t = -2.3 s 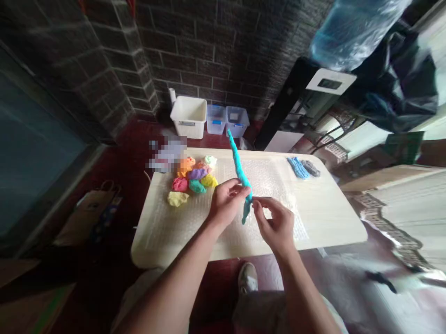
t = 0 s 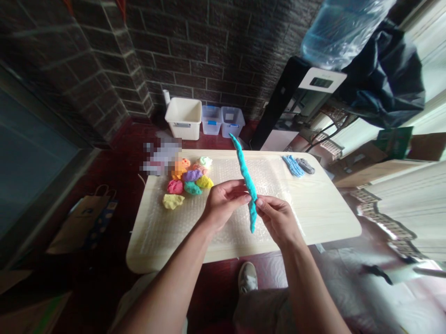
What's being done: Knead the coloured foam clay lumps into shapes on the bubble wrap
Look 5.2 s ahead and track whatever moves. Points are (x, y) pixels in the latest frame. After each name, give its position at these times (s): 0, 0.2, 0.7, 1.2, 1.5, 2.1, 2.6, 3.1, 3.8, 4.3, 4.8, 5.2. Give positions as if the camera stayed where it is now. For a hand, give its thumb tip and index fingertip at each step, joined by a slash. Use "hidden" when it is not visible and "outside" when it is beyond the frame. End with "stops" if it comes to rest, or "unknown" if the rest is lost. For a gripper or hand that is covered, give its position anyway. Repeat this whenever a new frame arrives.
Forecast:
long turquoise clay roll: (248, 180) (250, 183) (253, 194) (246, 179) (238, 175) (232, 170) (240, 169) (245, 173) (231, 174) (233, 184) (233, 183) (276, 177)
left hand: (255, 198)/(250, 184) (256, 199)/(252, 186) (257, 205)/(257, 195) (256, 202)/(250, 190) (254, 199)/(247, 187) (255, 200)/(248, 179) (255, 197)/(250, 188) (256, 197)/(252, 189) (254, 198)/(249, 184) (253, 197)/(247, 180) (254, 200)/(252, 187) (237, 189)/(237, 185)
right hand: (257, 201)/(257, 199) (257, 202)/(257, 202) (257, 205)/(258, 207) (253, 198)/(250, 201) (257, 195)/(252, 194) (255, 201)/(251, 195) (257, 204)/(247, 197) (257, 199)/(251, 196) (256, 201)/(256, 194) (256, 199)/(254, 197) (242, 209)/(244, 217) (273, 193)/(270, 199)

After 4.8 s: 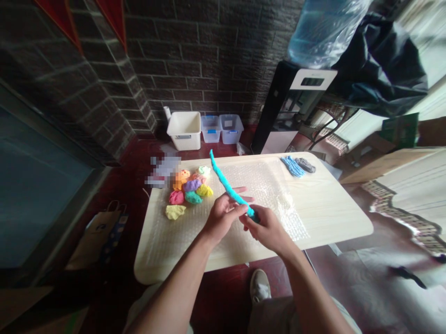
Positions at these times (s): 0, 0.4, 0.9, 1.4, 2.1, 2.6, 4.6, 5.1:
long turquoise clay roll: (229, 189) (272, 180) (305, 185) (315, 197) (304, 193) (306, 195) stops
pale yellow clay lump: (175, 212) (175, 212) (175, 212) (175, 212) (175, 212) (175, 212) (204, 207) (245, 190)
left hand: (249, 205)/(247, 192) (233, 195)/(234, 191) (229, 222)/(229, 216) (229, 226)/(227, 220) (227, 227)/(226, 219) (228, 227)/(227, 222) (177, 202)/(189, 211) (212, 194)/(215, 201)
right hand: (240, 215)/(243, 222) (271, 196)/(268, 203) (311, 210)/(309, 207) (324, 215)/(322, 212) (313, 209)/(310, 204) (314, 209)/(312, 204) (188, 209)/(192, 203) (235, 186)/(235, 180)

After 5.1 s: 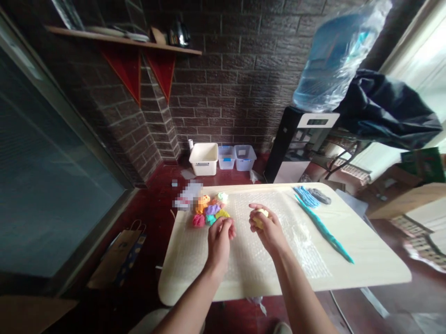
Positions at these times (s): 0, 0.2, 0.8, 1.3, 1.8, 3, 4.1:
pale yellow clay lump: (260, 218) (260, 217) (232, 231) hidden hidden hidden (250, 233)
left hand: (232, 219)/(234, 226) (240, 217)/(244, 219) (236, 211)/(235, 225) (245, 221)/(239, 235) (243, 223)/(236, 237) (244, 219)/(247, 232) (246, 219)/(247, 230)
right hand: (252, 213)/(251, 208) (250, 214)/(251, 215) (261, 211)/(250, 210) (245, 214)/(237, 215) (240, 216)/(233, 218) (242, 218)/(249, 238) (248, 213)/(253, 237)

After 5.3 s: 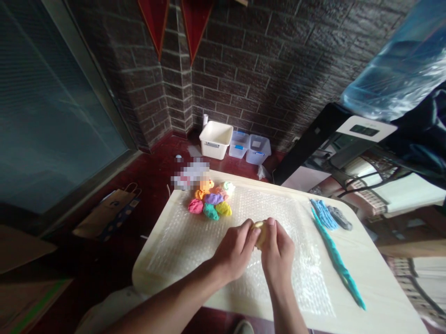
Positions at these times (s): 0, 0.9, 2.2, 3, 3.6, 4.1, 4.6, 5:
pale yellow clay lump: (260, 233) (258, 244) (254, 242) (260, 238) (261, 241) (255, 245) (253, 245) (260, 241)
left hand: (258, 227)/(254, 241) (256, 233)/(257, 242) (250, 219)/(250, 242) (264, 229)/(256, 241) (260, 226)/(256, 237) (254, 222)/(251, 237) (252, 219)/(252, 239) (256, 225)/(254, 239)
right hand: (270, 219)/(263, 239) (262, 219)/(265, 244) (255, 223)/(256, 241) (275, 218)/(267, 238) (270, 219)/(268, 242) (262, 221)/(259, 247) (258, 221)/(256, 245) (269, 220)/(264, 239)

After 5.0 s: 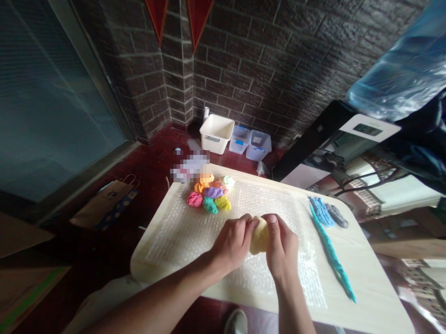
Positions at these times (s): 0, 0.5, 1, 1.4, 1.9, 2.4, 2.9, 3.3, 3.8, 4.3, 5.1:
pale yellow clay lump: (259, 236) (256, 245) (257, 238) (256, 244) (264, 239) (262, 232) (260, 237) (260, 228) (262, 229) (255, 237) (255, 241)
left hand: (256, 220)/(253, 234) (257, 220)/(252, 241) (256, 218)/(253, 236) (258, 220)/(256, 239) (261, 229)/(253, 243) (261, 223)/(258, 229) (260, 221)/(259, 228) (265, 225)/(257, 229) (259, 215)/(250, 228) (256, 212)/(249, 227) (257, 219)/(249, 235)
right hand: (269, 216)/(263, 235) (260, 216)/(261, 238) (267, 213)/(265, 238) (261, 215)/(263, 238) (270, 215)/(265, 224) (271, 217)/(265, 214) (262, 218)/(261, 236) (266, 217)/(261, 218) (273, 216)/(262, 229) (261, 217)/(254, 233) (260, 217)/(262, 238)

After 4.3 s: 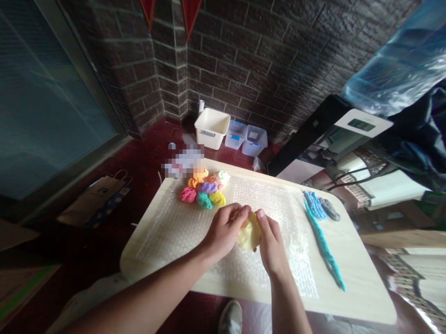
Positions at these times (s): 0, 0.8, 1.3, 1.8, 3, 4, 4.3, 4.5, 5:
left hand: (251, 207)/(244, 222) (252, 214)/(244, 230) (248, 211)/(249, 227) (251, 217)/(247, 234) (253, 219)/(247, 232) (258, 216)/(253, 221) (253, 212)/(253, 220) (254, 213)/(253, 221) (255, 215)/(255, 216)
right hand: (256, 211)/(248, 228) (255, 211)/(256, 233) (252, 213)/(250, 233) (257, 211)/(255, 230) (254, 213)/(250, 220) (257, 213)/(254, 217) stops

